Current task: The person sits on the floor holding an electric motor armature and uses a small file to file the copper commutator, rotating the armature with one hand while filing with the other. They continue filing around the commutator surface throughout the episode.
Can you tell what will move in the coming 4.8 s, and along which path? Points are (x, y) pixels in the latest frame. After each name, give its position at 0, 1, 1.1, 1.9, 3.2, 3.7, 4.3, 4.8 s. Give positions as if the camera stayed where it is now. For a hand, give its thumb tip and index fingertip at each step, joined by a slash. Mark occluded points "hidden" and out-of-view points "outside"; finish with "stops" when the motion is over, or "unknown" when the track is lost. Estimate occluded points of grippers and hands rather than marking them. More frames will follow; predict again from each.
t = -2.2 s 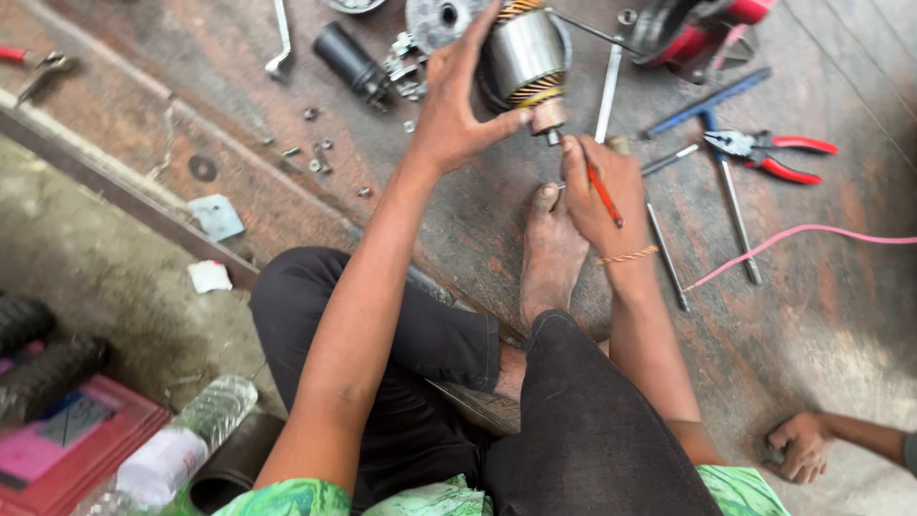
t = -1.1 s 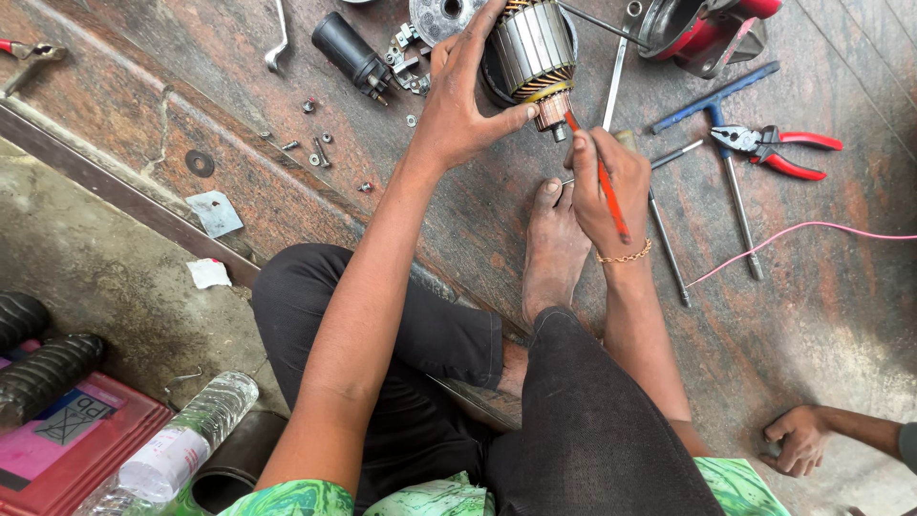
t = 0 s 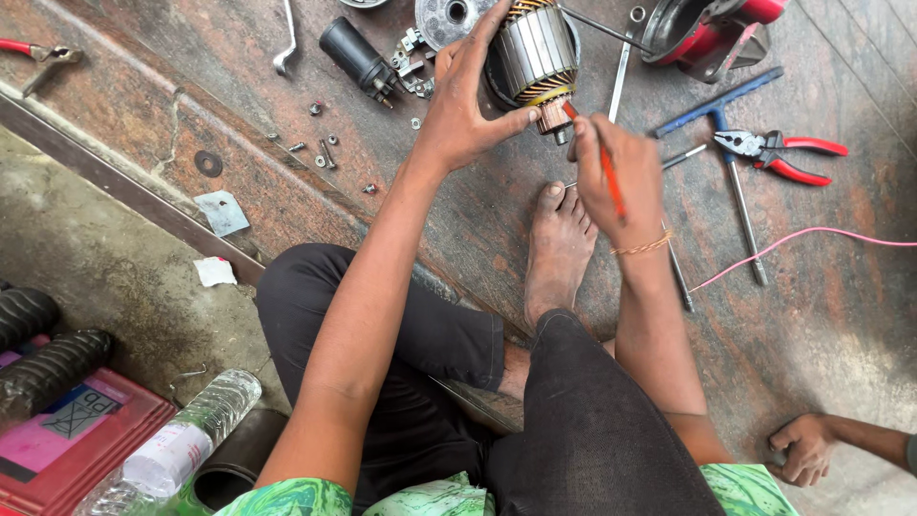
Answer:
thin red file blade: (603, 162) (608, 177) (619, 175) (631, 172) (584, 192) (586, 183) stops
right hand: (577, 122)/(579, 144) (599, 137)/(577, 148) (607, 140)/(583, 145) (630, 142)/(594, 173) (572, 151)/(553, 169) (572, 146)/(569, 140) (570, 143)/(566, 155) (572, 148)/(565, 139)

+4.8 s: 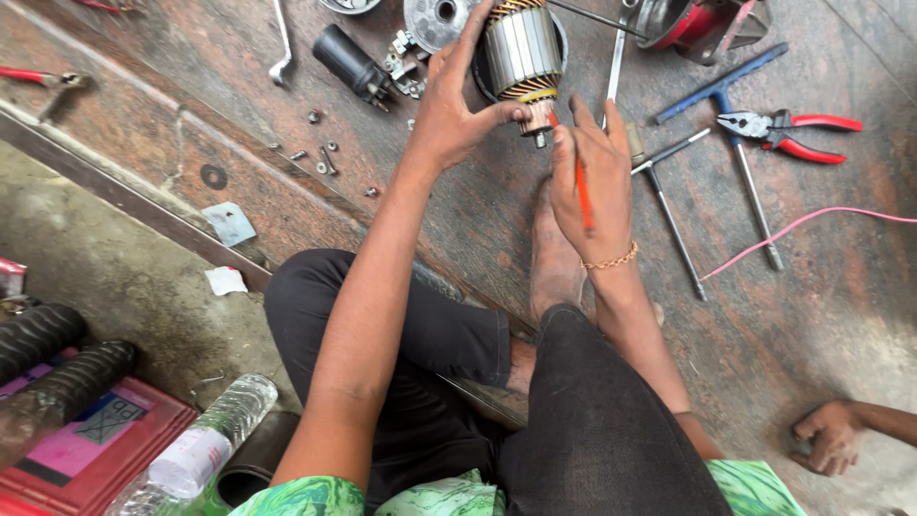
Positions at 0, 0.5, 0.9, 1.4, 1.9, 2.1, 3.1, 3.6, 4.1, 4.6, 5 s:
thin red file blade: (579, 172) (578, 174) (580, 182) (581, 203) (583, 193) (583, 188) (570, 170) (587, 182) (574, 180) (560, 189) (560, 171)
right hand: (567, 138)/(561, 130) (564, 134)/(556, 126) (563, 142)/(556, 121) (567, 161)/(552, 168) (568, 152)/(556, 180) (566, 150)/(557, 175) (556, 127)/(547, 120) (569, 140)/(562, 151) (554, 146)/(554, 144) (549, 149)/(552, 152) (552, 125)/(553, 122)

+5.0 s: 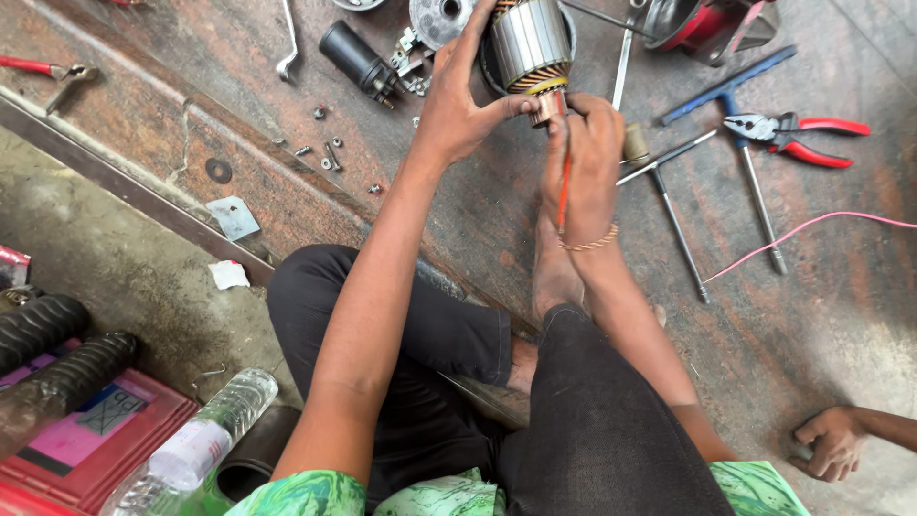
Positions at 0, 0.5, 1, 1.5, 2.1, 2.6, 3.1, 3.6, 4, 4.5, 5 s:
thin red file blade: (566, 169) (586, 168) (580, 170) (582, 168) (586, 172) (593, 165) (594, 189) (590, 173) (573, 167) (569, 165) (595, 172)
right hand: (559, 123)/(559, 120) (568, 130)/(569, 150) (563, 128)/(567, 142) (567, 131)/(572, 147) (568, 131)/(578, 147) (565, 129)/(575, 144) (567, 160)/(576, 187) (570, 135)/(568, 163) (564, 130)/(565, 152) (566, 130)/(561, 142) (577, 129)/(583, 166)

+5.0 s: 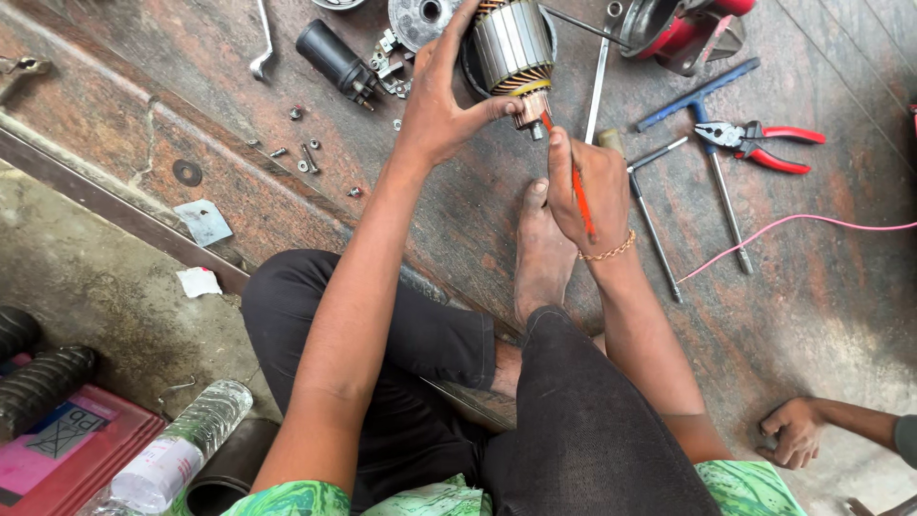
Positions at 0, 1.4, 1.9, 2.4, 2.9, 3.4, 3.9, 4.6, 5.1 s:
thin red file blade: (575, 176) (549, 174) (570, 174) (575, 173) (592, 206) (590, 163) (572, 171) (551, 166) (556, 182)
right hand: (558, 134)/(563, 170) (541, 127)/(545, 150) (548, 131)/(556, 166) (552, 140)/(566, 175) (584, 165)/(564, 155) (562, 122)/(575, 124) (542, 130)/(559, 135) (528, 108)/(546, 131) (535, 130)/(553, 154)

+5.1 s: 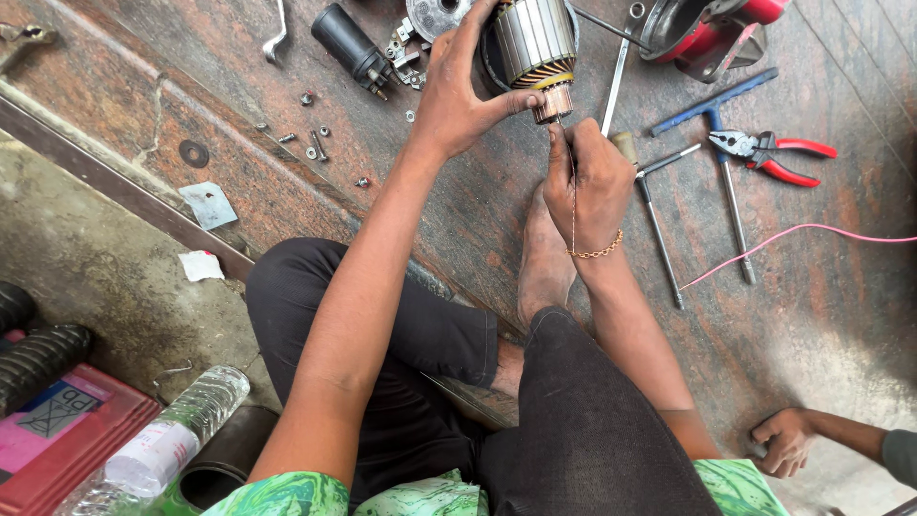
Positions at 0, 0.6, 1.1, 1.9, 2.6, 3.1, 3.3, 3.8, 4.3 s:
thin red file blade: (573, 183) (573, 175) (618, 188) (619, 168) (568, 180) (566, 174) (569, 182) stops
right hand: (555, 129)/(571, 155) (556, 125)/(574, 147) (605, 133)/(604, 143) (613, 124)/(589, 131) (554, 137)/(569, 158) (549, 122)/(566, 136) (552, 136)/(571, 153) (561, 137)/(576, 156) (558, 147)/(573, 164)

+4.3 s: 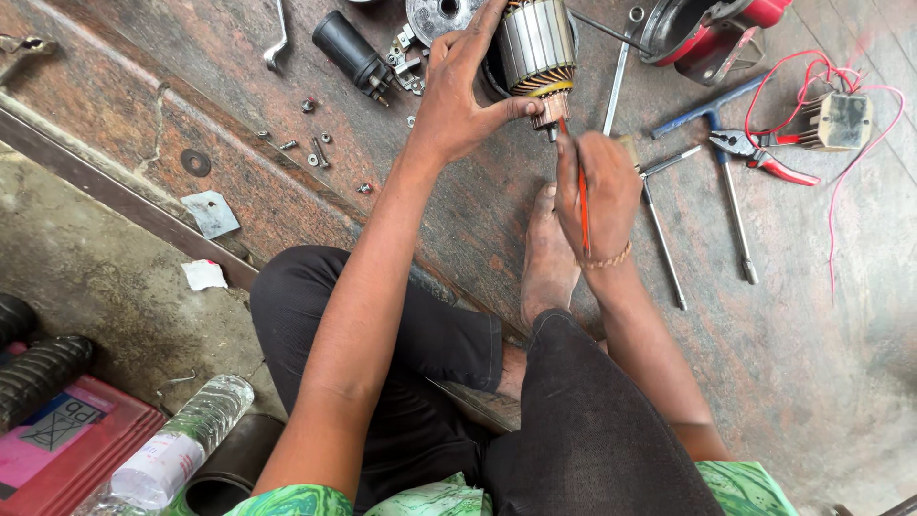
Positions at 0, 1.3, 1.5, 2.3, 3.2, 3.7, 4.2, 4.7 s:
motor armature with copper commutator: (537, 43) (538, 46) (538, 46) (540, 47) (537, 54) (533, 57) (533, 77) (521, 103)
thin red file blade: (580, 186) (590, 179) (584, 179) (584, 174) (565, 185) (563, 190) (548, 196) (537, 200)
left hand: (541, 125)/outside (541, 125)/(500, 8) (545, 124)/(502, 6) (546, 126)/(505, 3) (540, 125)/(500, 3) (538, 131)/(499, 8) (533, 135)/(505, 31) (518, 154)/(495, 72)
right hand: (562, 148)/(577, 165) (566, 139)/(579, 157) (565, 139)/(581, 159) (566, 125)/(584, 151) (555, 134)/(570, 150) (552, 142)/(565, 153) (550, 157)/(551, 144) (537, 175)/(546, 166)

